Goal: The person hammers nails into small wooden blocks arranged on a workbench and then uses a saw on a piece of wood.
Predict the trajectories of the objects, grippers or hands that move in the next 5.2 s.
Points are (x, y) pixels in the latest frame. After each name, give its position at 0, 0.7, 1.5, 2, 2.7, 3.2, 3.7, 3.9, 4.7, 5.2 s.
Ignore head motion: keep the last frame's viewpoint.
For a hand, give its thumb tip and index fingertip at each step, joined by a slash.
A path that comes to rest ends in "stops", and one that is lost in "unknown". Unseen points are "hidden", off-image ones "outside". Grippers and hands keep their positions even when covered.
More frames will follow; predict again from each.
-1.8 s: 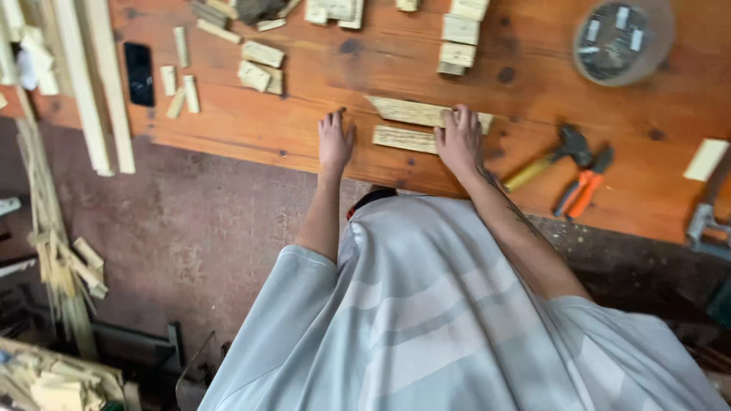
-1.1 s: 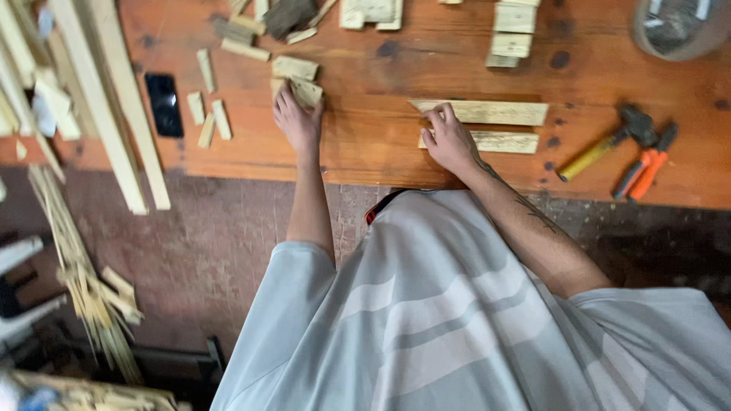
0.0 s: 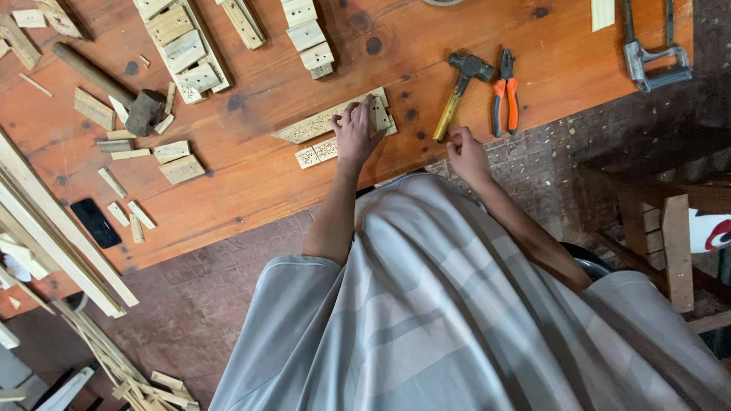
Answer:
left hand: (382, 135)/(367, 96) (388, 127)/(361, 96) (355, 121)/(330, 108) (354, 121)/(333, 109) (383, 119)/(371, 94) (381, 116)/(371, 93) (382, 119)/(373, 92) (382, 118)/(372, 93) (382, 115)/(373, 96) (385, 107)/(382, 106)
right hand: (447, 143)/(452, 136) (468, 112)/(473, 104) outside outside (385, 108)/(382, 101) (383, 105)/(378, 102) (384, 105)/(382, 102) (383, 106)/(383, 103) (383, 105)/(385, 103) (387, 105)/(390, 105)

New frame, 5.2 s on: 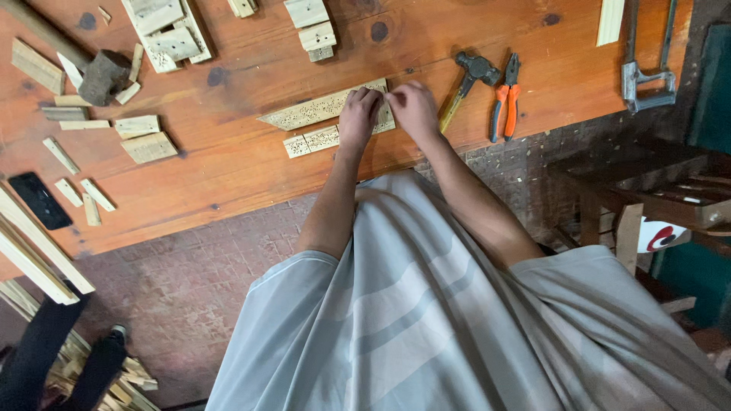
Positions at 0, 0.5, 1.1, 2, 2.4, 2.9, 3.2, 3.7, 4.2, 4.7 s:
yellow-handled hammer: (463, 89) (470, 93) (420, 117) (412, 117) (420, 122) (416, 122) (412, 120) (428, 115) (410, 117) (445, 106)
left hand: (385, 102)/(382, 100) (381, 105)/(379, 106) (381, 104)/(379, 104) (380, 104)/(376, 108) (366, 110)/(352, 80) (368, 122)/(345, 86) (368, 121)/(345, 86) (371, 121)/(347, 84) (369, 120)/(353, 89) (379, 117)/(378, 101)
right hand: (388, 100)/(390, 100) (456, 103)/(466, 104) (415, 128)/(428, 133) (411, 130)/(425, 136) (409, 134)/(421, 133) (413, 127)/(420, 129) (411, 126)/(418, 131) (427, 121)/(435, 126) (408, 122)/(416, 122) (443, 119)/(450, 122)

